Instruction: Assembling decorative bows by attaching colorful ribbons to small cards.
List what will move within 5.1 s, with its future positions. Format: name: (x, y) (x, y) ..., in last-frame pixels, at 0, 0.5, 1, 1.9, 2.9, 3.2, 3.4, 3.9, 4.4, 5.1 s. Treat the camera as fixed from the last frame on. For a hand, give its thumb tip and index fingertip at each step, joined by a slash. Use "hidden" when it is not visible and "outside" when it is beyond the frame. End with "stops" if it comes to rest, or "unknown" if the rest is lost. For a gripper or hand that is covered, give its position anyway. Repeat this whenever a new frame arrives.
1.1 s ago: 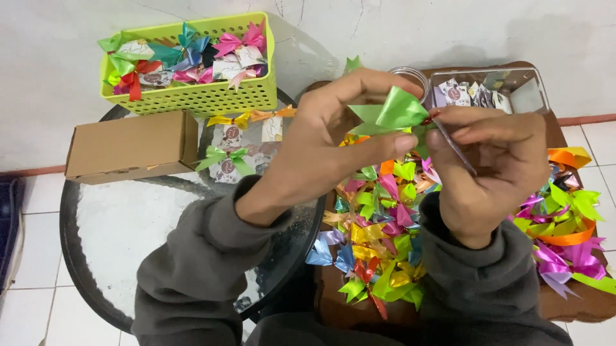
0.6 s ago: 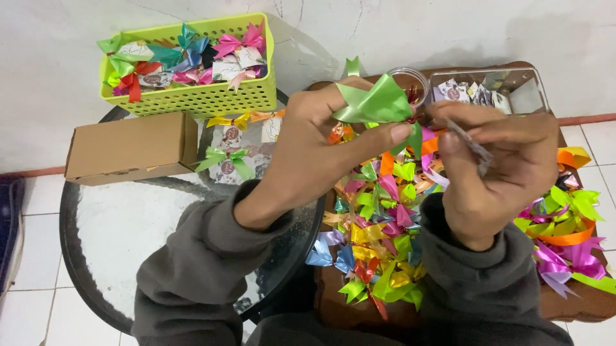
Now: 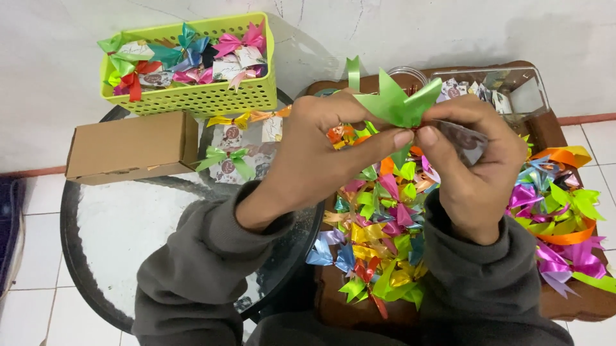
light green ribbon bow with red twist tie: (406, 111) (407, 112) (409, 116) (413, 114) (422, 121) (422, 122) (415, 114) (420, 113) (418, 114) (408, 104)
small printed card: (463, 140) (468, 148) (469, 155) (460, 167) (450, 162) (467, 158) (499, 148) (470, 147) (468, 152) (469, 134)
left hand: (406, 138)/(413, 121) (404, 135)/(409, 118) (406, 138)/(417, 128) (411, 134)/(418, 125) (393, 121)/(423, 107) (402, 135)/(411, 109) (396, 126)/(404, 104) (402, 134)/(410, 111) (402, 128)/(408, 117) (392, 116)/(400, 108)
right hand: (425, 127)/(428, 118) (425, 131)/(425, 130) (416, 138)/(428, 138) (412, 137)/(428, 137) (435, 119)/(431, 119) (433, 117)/(452, 114) (450, 142)/(503, 96) (416, 139)/(447, 114) (423, 127)/(438, 126) (532, 150)/(446, 95)

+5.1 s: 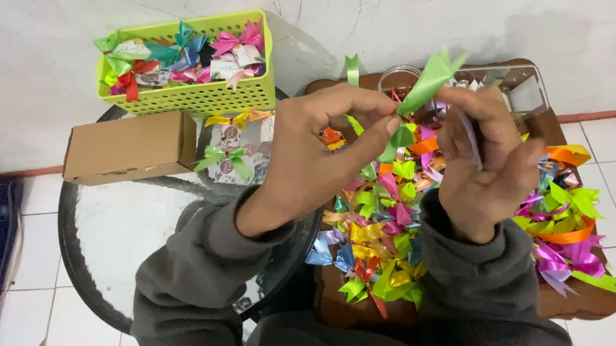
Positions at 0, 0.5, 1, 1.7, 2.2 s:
light green ribbon bow with red twist tie: (407, 108) (410, 119) (397, 110) (407, 120) (407, 124)
small printed card: (469, 137) (425, 144) (462, 144) (437, 140) (437, 140)
left hand: (392, 119)/(399, 111) (396, 130)/(404, 120) (382, 121)/(389, 116) (390, 132)/(399, 125) (390, 134)/(403, 128)
right hand: (533, 153)/(445, 98) (444, 134)/(458, 119) (488, 150)/(525, 116) (424, 155)/(435, 158) (424, 153)/(431, 154)

